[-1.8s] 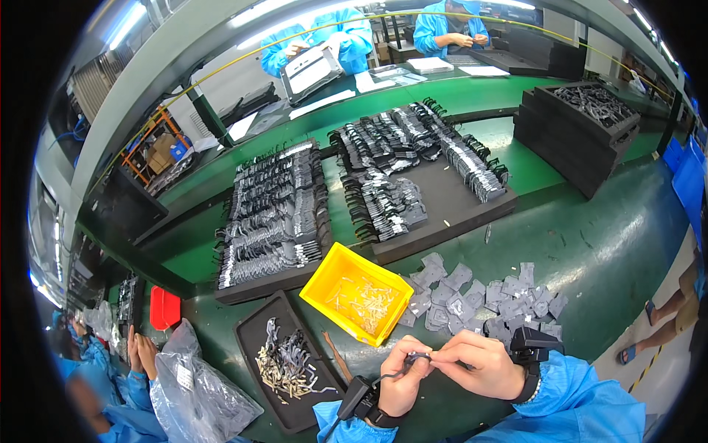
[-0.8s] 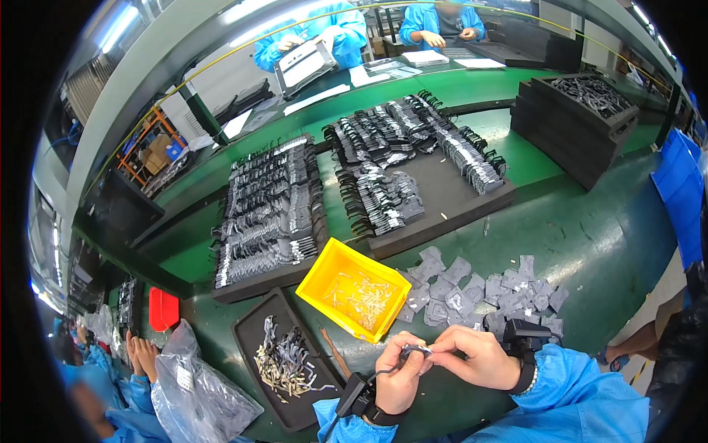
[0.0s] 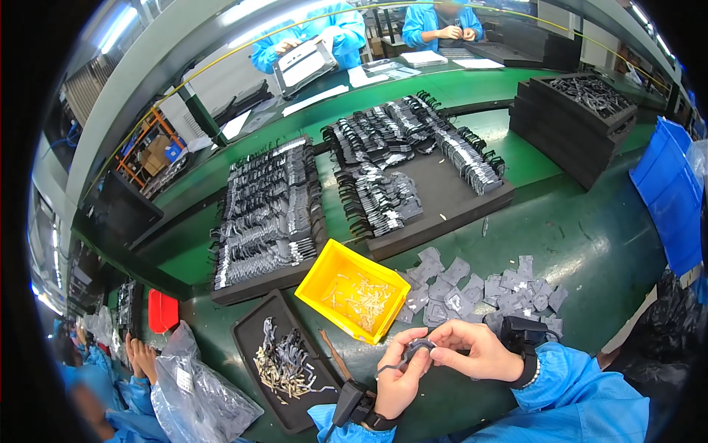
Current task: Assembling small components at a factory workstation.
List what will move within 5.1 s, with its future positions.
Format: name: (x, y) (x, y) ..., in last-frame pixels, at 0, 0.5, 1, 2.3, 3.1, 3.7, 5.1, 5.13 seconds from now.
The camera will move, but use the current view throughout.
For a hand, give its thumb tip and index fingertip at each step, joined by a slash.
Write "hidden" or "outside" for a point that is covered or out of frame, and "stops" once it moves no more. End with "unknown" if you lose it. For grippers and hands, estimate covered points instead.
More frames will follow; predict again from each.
small gray plate with attached flex cable: (417, 348) (419, 349) (420, 351) (416, 203) hidden hidden hidden hidden
thin black flex cable with gold ends: hidden hidden hidden hidden hidden (260, 362) (397, 366) (396, 365)
left hand: (427, 351)/(423, 333) (425, 351)/(424, 336) (402, 344)/(419, 340) (445, 361)/(446, 350) (268, 388)/(261, 386) (261, 374)/(258, 366) (376, 362)/(376, 347) (378, 362)/(378, 347)
right hand: (436, 353)/(431, 344) (438, 351)/(436, 344) (434, 362)/(427, 347) (427, 203)/(429, 199) (471, 369)/(473, 368) (447, 388)/(446, 385) (419, 367)/(416, 368) (418, 368)/(415, 369)

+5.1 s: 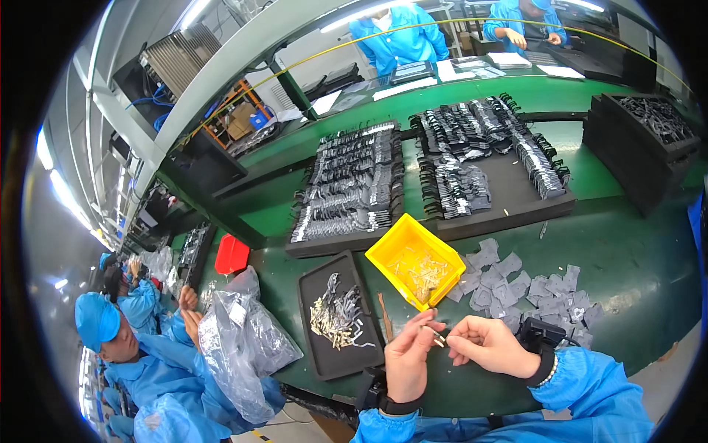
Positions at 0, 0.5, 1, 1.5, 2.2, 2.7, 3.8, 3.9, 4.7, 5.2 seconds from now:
thin black flex cable with gold ends: (435, 334) (443, 337) (438, 330) (469, 315) (441, 267) (429, 271) (403, 264) (406, 264) (418, 287) (412, 277)
left hand: (421, 328)/(424, 315) (433, 333)/(439, 319) (336, 330)/(311, 312) (464, 323)/(464, 312) (429, 287)/(433, 276) (418, 286)/(421, 280) (385, 281)/(391, 271) (387, 282)/(392, 271) (413, 293)/(408, 285) (407, 288)/(397, 270)
right hand: (452, 342)/(450, 343) (450, 352)/(451, 349) (455, 350)/(457, 350) (472, 320)/(475, 326) (437, 268)/(439, 274) (430, 287)/(430, 276) (435, 275)/(434, 270) (432, 272)/(431, 266) (425, 291)/(423, 281) (441, 275)/(437, 269)

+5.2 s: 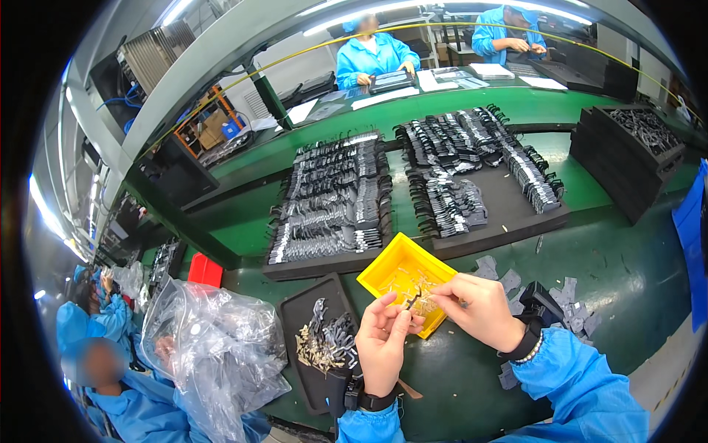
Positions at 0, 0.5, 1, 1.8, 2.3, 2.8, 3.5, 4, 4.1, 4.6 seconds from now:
thin black flex cable with gold ends: (413, 301) (417, 303) (416, 315) (424, 305) (430, 307) (409, 315) (424, 315) (414, 315) (416, 314) (439, 353)
left hand: (409, 314)/(395, 295) (412, 317)/(398, 299) (418, 323)/(404, 314) (418, 318)/(419, 300) (422, 322)/(422, 303) (404, 317)/(394, 298) (427, 322)/(416, 309) (418, 317)/(400, 302) (413, 317)/(396, 301) (443, 349)/(428, 311)
right hand: (444, 298)/(440, 292) (433, 315)/(431, 307) (436, 323)/(437, 317) (436, 308)/(429, 296) (442, 303)/(442, 297) (449, 294)/(442, 282) (437, 315)/(446, 308) (451, 293)/(454, 287) (445, 295)/(447, 289) (451, 363)/(444, 365)

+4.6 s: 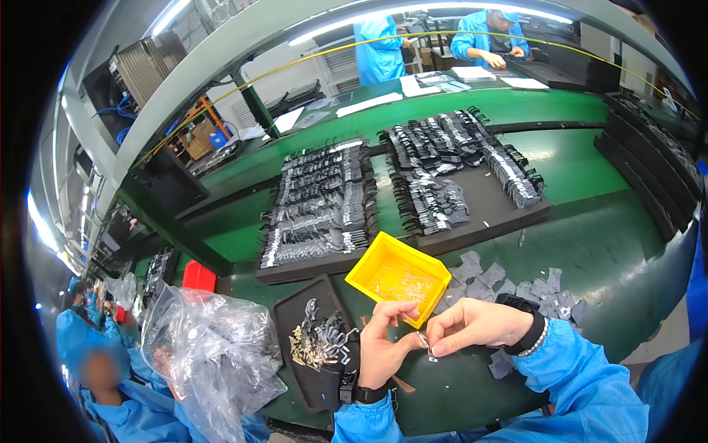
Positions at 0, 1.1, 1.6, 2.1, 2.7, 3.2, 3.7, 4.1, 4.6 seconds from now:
left hand: (430, 341)/(413, 305) (466, 343)/(477, 332) (454, 331)/(459, 324) (448, 333)/(451, 318) (445, 329)/(444, 307) (436, 322)/(431, 298) (438, 323)/(431, 300) (431, 322)/(428, 302) (437, 322)/(437, 317)
right hand: (438, 353)/(432, 355) (514, 317)/(507, 325) (481, 324)/(477, 334) (469, 334)/(462, 339) (460, 333)/(457, 340) unknown

